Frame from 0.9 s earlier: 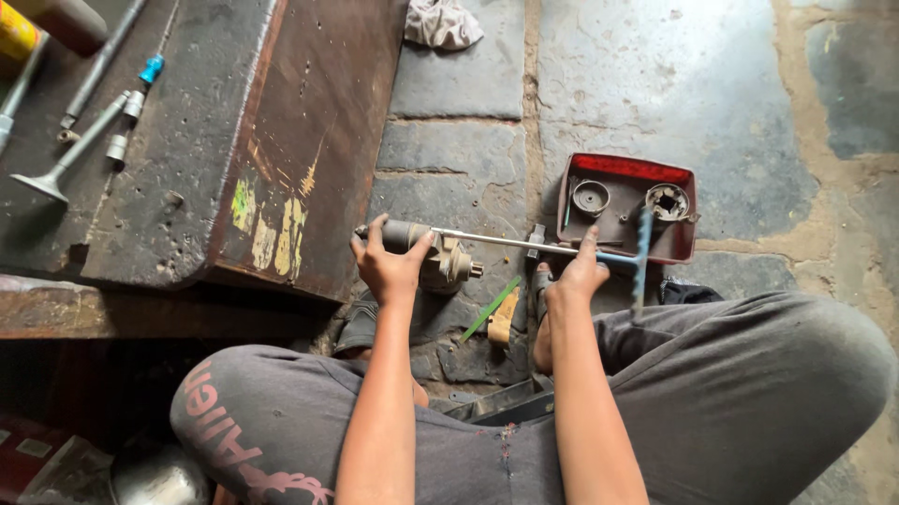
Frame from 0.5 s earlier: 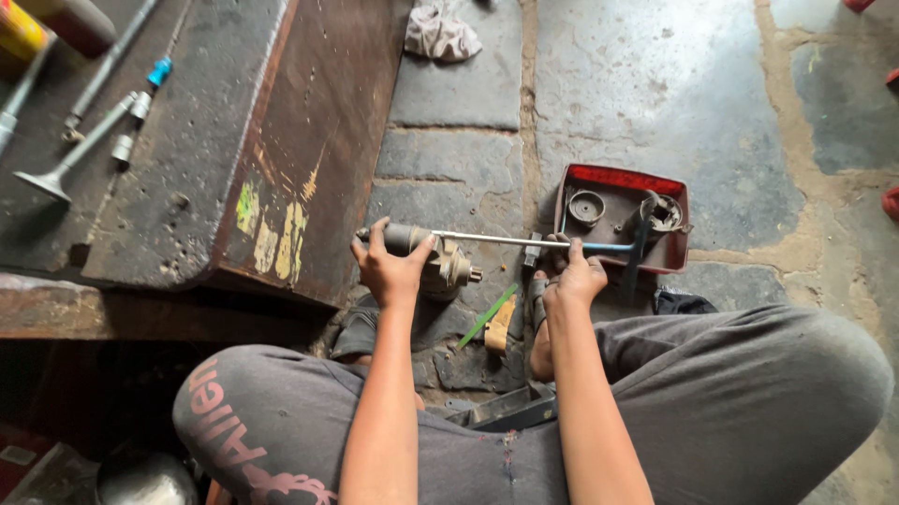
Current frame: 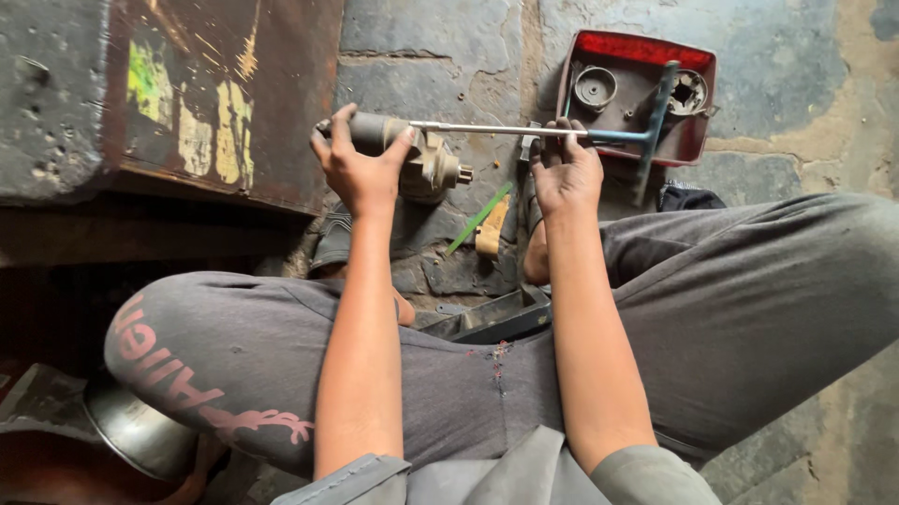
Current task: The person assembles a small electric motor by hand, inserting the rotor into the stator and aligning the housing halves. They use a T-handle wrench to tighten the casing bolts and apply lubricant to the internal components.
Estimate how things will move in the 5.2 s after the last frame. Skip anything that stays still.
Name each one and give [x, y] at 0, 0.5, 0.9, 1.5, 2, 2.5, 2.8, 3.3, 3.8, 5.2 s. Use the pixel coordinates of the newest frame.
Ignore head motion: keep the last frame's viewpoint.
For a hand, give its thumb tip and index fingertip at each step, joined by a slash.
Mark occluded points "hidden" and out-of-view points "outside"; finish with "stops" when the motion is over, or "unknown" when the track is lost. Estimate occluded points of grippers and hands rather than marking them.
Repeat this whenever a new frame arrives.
T-handle socket wrench with blue handle: [537, 132] [530, 135] [531, 150] [527, 150] [536, 149] [526, 157] [530, 154] [521, 155] [525, 143] [554, 115]
left hand: [408, 132]/[352, 106] [404, 134]/[348, 111] [397, 138]/[343, 113] [388, 143]/[337, 116] [391, 146]/[337, 119] [393, 142]/[340, 116] [395, 143]/[342, 118] [390, 140]/[338, 115] [395, 142]/[341, 113] [421, 121]/[363, 101]
right hand: [574, 130]/[576, 122] [579, 119]/[575, 128] [607, 152]/[591, 141] [598, 152]/[587, 145] [606, 143]/[596, 144] [593, 154]/[587, 159] [595, 147]/[588, 156] [590, 137]/[570, 144] [559, 125]/[559, 144] [633, 112]/[623, 100]

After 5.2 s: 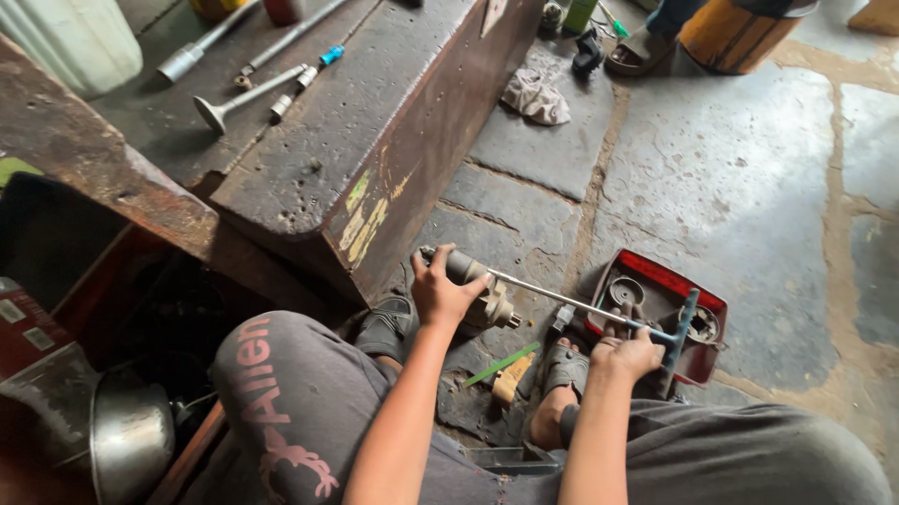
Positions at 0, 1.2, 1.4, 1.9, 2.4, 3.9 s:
T-handle socket wrench with blue handle: [587, 307] [579, 305] [582, 308] [578, 309] [566, 318] [569, 317]
right hand: [654, 329]/[646, 316] [651, 320]/[641, 315] [644, 315]/[643, 322] [639, 324]/[633, 325] [629, 335]/[620, 330] [622, 323]/[609, 323]

